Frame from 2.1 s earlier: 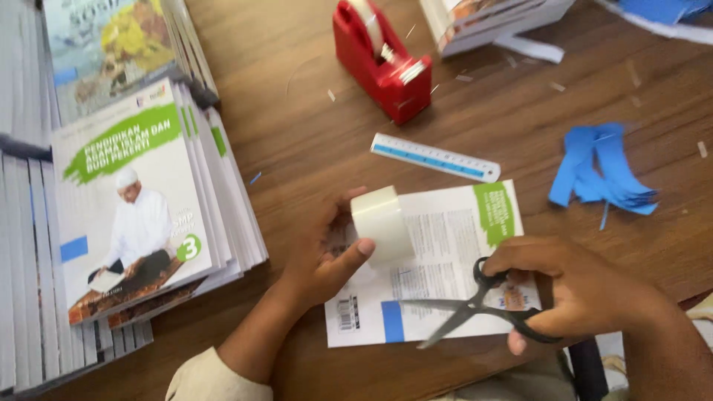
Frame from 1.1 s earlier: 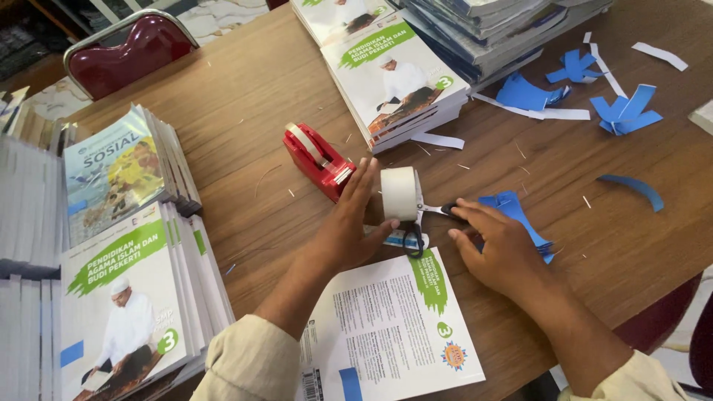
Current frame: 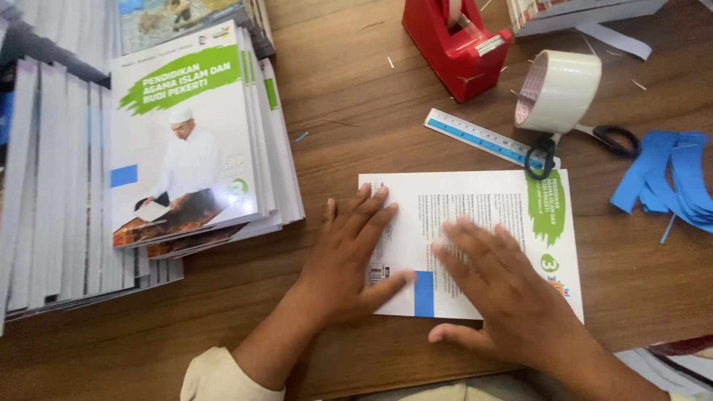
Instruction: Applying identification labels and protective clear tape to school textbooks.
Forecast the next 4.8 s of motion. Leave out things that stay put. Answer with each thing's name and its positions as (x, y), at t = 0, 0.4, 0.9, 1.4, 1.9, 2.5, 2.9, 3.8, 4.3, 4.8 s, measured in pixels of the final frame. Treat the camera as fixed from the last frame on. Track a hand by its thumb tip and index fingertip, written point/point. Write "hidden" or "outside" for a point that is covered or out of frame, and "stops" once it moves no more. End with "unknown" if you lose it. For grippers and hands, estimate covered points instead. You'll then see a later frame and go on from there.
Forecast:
green and white textbook: (468, 245) (468, 245) (474, 249) (448, 221) (363, 205) (206, 148) (186, 135) stops
green and white textbook: (568, 3) (568, 3) (568, 3) (568, 3) (568, 3) (568, 3) (568, 3) outside (512, 206) (457, 320)
left hand: (410, 278)/(396, 208) (401, 253)/(396, 212) (491, 330)/(491, 307) (337, 255)/(360, 286) (303, 313)/(265, 239) (256, 271)/(204, 235) (266, 323)/(231, 296) (629, 214)/(634, 179) (383, 176)/(441, 195) (387, 300)/(370, 275)
right hand: (428, 340)/(435, 248) (428, 343)/(447, 246) (669, 366)/(653, 314) (539, 324)/(536, 236) (429, 254)/(429, 191) (249, 210)/(286, 137) (262, 227)/(263, 159) (611, 25)/outside outside/(672, 273) (557, 361)/(539, 343)

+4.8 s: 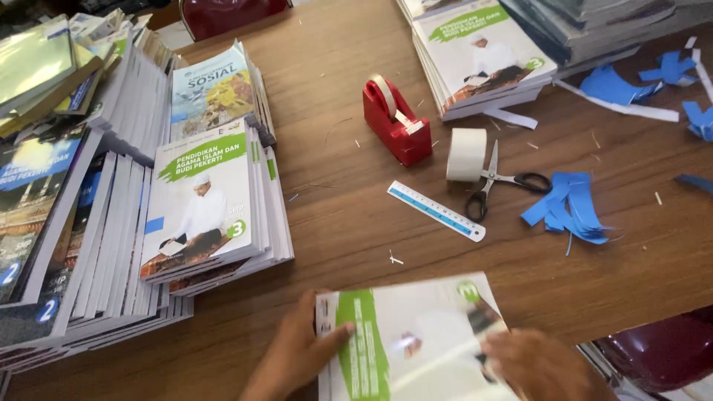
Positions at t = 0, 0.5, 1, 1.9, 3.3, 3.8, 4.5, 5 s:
green and white textbook: (414, 345) (406, 287) (412, 320) (412, 310) (406, 277) stops
blue and white ruler: (436, 211) (436, 211) (436, 211) (392, 188) (399, 188) stops
blue paper label strip: hidden hidden hidden hidden hidden (563, 196) (533, 181) (398, 249)
left hand: (350, 325)/(338, 307) (329, 248)/(329, 242) (386, 318)/(373, 274) (425, 350)/(417, 274) (531, 276)/(534, 226) (534, 274)/(532, 229) (429, 262)/(424, 238) (406, 242)/(402, 252)
right hand: (510, 383)/(490, 365) (497, 307)/(466, 296) (464, 375)/(467, 316) (402, 245)/(408, 201) (562, 198)/(572, 188) (575, 192)/(575, 190) (561, 176)/(562, 170) (422, 216)/(421, 210)

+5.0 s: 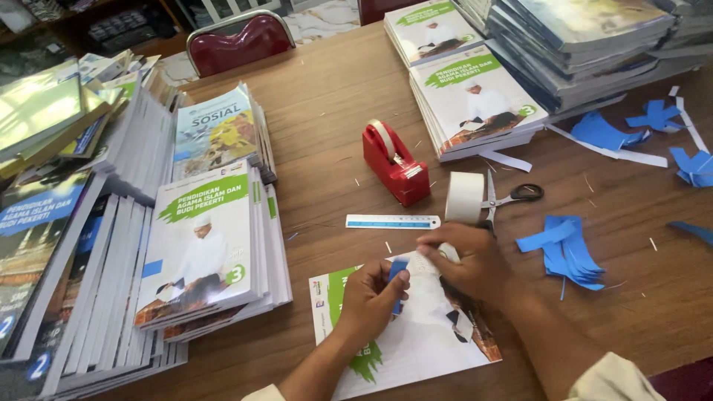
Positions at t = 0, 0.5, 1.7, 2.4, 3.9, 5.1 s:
wide clear tape roll: (465, 197) (465, 197) (345, 214) (345, 223) (327, 218) (327, 218)
black-handled scissors: (492, 203) (498, 200) (446, 225) (457, 208) (353, 267) (343, 274)
blue paper label strip: (398, 281) (425, 246) (334, 221) (322, 218) (289, 271) (293, 268)
left hand: (406, 273)/(401, 283) (436, 253)/(430, 256) (341, 215)/(340, 221) (329, 218)/(329, 221) (308, 261)/(307, 270) (313, 257)/(307, 273)
right hand: (422, 249)/(421, 242) (487, 241)/(518, 184) (466, 253)/(466, 214) (482, 234)/(474, 205) (344, 327)/(321, 274) (332, 328)/(337, 302)

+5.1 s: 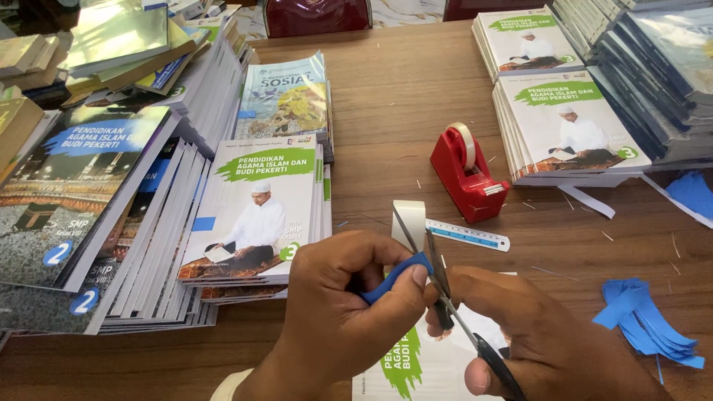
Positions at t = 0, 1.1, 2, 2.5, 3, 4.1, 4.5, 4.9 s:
black-handled scissors: (443, 296) (440, 293) (439, 285) (502, 235) (514, 212) (528, 242) (512, 251) (509, 264)
blue paper label strip: (397, 278) (396, 282) (395, 284) (398, 275) (404, 274) (459, 274) (474, 295) (434, 285)
left hand: (423, 272)/(411, 287) (423, 275)/(411, 292) (421, 278)/(407, 293) (425, 269)/(423, 267) (410, 234)/(378, 234) (440, 264)/(435, 230) (469, 308)/(465, 305) (445, 287)/(448, 282)
right hand: (477, 375)/(426, 324) (471, 376)/(437, 334) (457, 374)/(446, 332) (466, 307)/(458, 244) (551, 261)/(457, 220) (479, 292)/(496, 193) (471, 293)/(489, 197) (532, 365)/(484, 271)

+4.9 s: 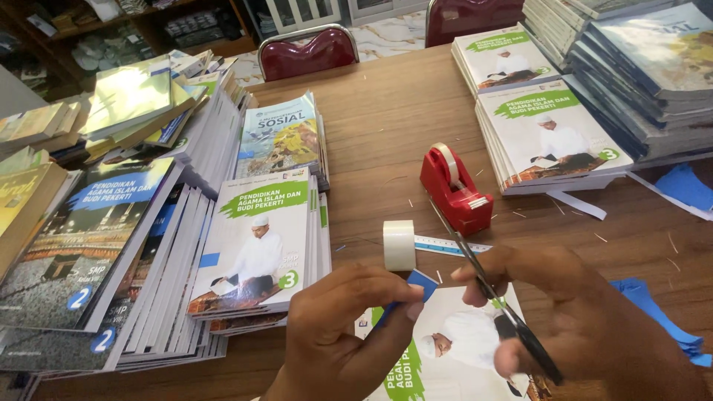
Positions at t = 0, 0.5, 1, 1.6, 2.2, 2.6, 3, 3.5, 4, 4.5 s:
black-handled scissors: (479, 273) (451, 304) stops
blue paper label strip: (405, 299) (401, 308) (397, 309) (397, 310) stops
right hand: (502, 366)/(461, 281) (503, 382)/(456, 350) (498, 384)/(442, 351) (497, 382)/(444, 350) (493, 380)/(438, 352) (495, 383)/(444, 353) (492, 377)/(452, 358) (492, 380)/(448, 349) (484, 377)/(459, 360) (490, 378)/(449, 347)

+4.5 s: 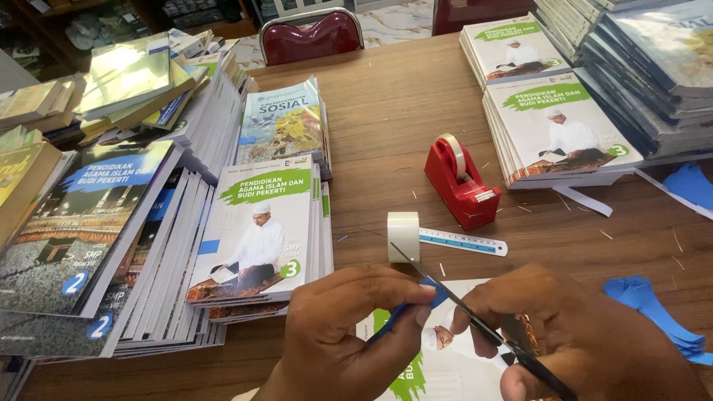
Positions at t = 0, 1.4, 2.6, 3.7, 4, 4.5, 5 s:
black-handled scissors: hidden hidden hidden (569, 271) (554, 271) (573, 271) (573, 271)
green and white textbook: (451, 346) (451, 346) (451, 346) (451, 346) (451, 346) (441, 339) (433, 338)
blue and white ruler: (462, 242) (462, 242) (462, 242) (462, 242) (462, 242) (462, 242) (449, 234)
blue paper label strip: (403, 305) (401, 308) (400, 310) (460, 376) (466, 395) (450, 389) (446, 389)
left hand: (425, 302)/(430, 295) (421, 304)/(428, 298) (419, 304)/(426, 299) (460, 373)/(465, 358) outside/(468, 376) outside/(448, 374) outside/(447, 379)
right hand: (501, 374)/(455, 341) (500, 381)/(456, 354) (494, 387)/(473, 342) (557, 289)/(571, 259) (543, 288)/(555, 266) (500, 397)/(496, 342) (461, 249)/(469, 235)

